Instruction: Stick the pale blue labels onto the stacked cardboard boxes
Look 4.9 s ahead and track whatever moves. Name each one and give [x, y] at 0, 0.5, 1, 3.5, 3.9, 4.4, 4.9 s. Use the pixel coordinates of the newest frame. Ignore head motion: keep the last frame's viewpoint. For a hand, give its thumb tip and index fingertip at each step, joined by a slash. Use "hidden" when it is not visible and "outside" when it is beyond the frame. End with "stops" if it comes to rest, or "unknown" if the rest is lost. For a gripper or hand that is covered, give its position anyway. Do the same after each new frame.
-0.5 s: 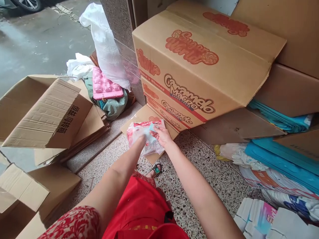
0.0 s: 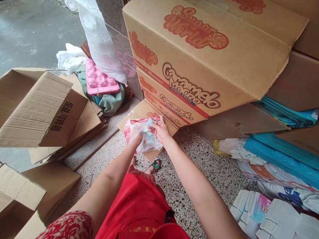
pale blue label sheet scrap: [148, 137] [148, 136] [148, 141] [149, 141] [147, 144] stops
small pale blue label piece: [151, 123] [151, 122] [153, 132] [155, 156] [157, 159] [166, 165] [159, 175]
right hand: [149, 120]/[151, 122] [151, 120]/[152, 121] [149, 130]/[151, 129] [155, 156]/[156, 155] [156, 159]/[157, 157] [166, 166]/[166, 163] [163, 176]/[162, 171]

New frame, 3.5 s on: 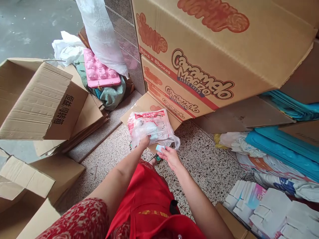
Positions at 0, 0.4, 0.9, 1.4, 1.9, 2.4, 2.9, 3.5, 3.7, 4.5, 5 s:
small pale blue label piece: [160, 149] [163, 151] [172, 156] [167, 165] [153, 168] [138, 179] [164, 185] [186, 189] [184, 180] [175, 173] [181, 164]
left hand: [152, 136]/[152, 136] [149, 147]/[146, 145] [148, 150]/[150, 131] [164, 177]/[165, 158] [143, 189]/[152, 164] [138, 201]/[138, 193] [148, 216]/[147, 208] [185, 186]/[173, 181] [188, 203]/[180, 198] [170, 169]/[170, 171] [180, 175]/[172, 173]
right hand: [160, 148]/[160, 147] [162, 151]/[162, 149] [172, 157]/[172, 155] [170, 166]/[169, 162] [155, 172]/[157, 167] [140, 184]/[144, 177] [168, 195]/[170, 182] [190, 194]/[190, 186] [187, 180]/[187, 175] [168, 172]/[170, 172] [180, 166]/[183, 165]

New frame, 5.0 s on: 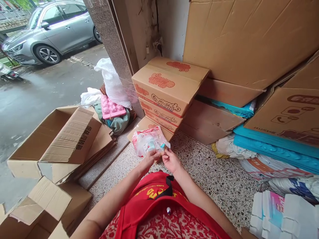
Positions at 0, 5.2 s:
left hand: [162, 151]/[160, 155] [147, 146]/[148, 145]
right hand: [163, 148]/[165, 148] [152, 137]/[151, 139]

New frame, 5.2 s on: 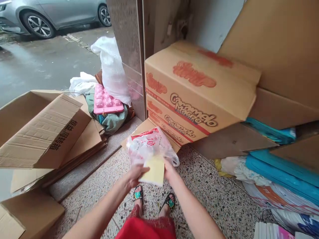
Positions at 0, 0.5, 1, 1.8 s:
yellow-backed label sheets: [154, 171] [154, 224] [161, 206] [220, 236]
left hand: [152, 170]/[153, 168] [130, 234]/[120, 234] [159, 198]/[149, 200] [231, 235]/[216, 220]
right hand: [159, 154]/[155, 155] [189, 201]/[179, 183] [180, 208]/[177, 186] [246, 225]/[210, 199]

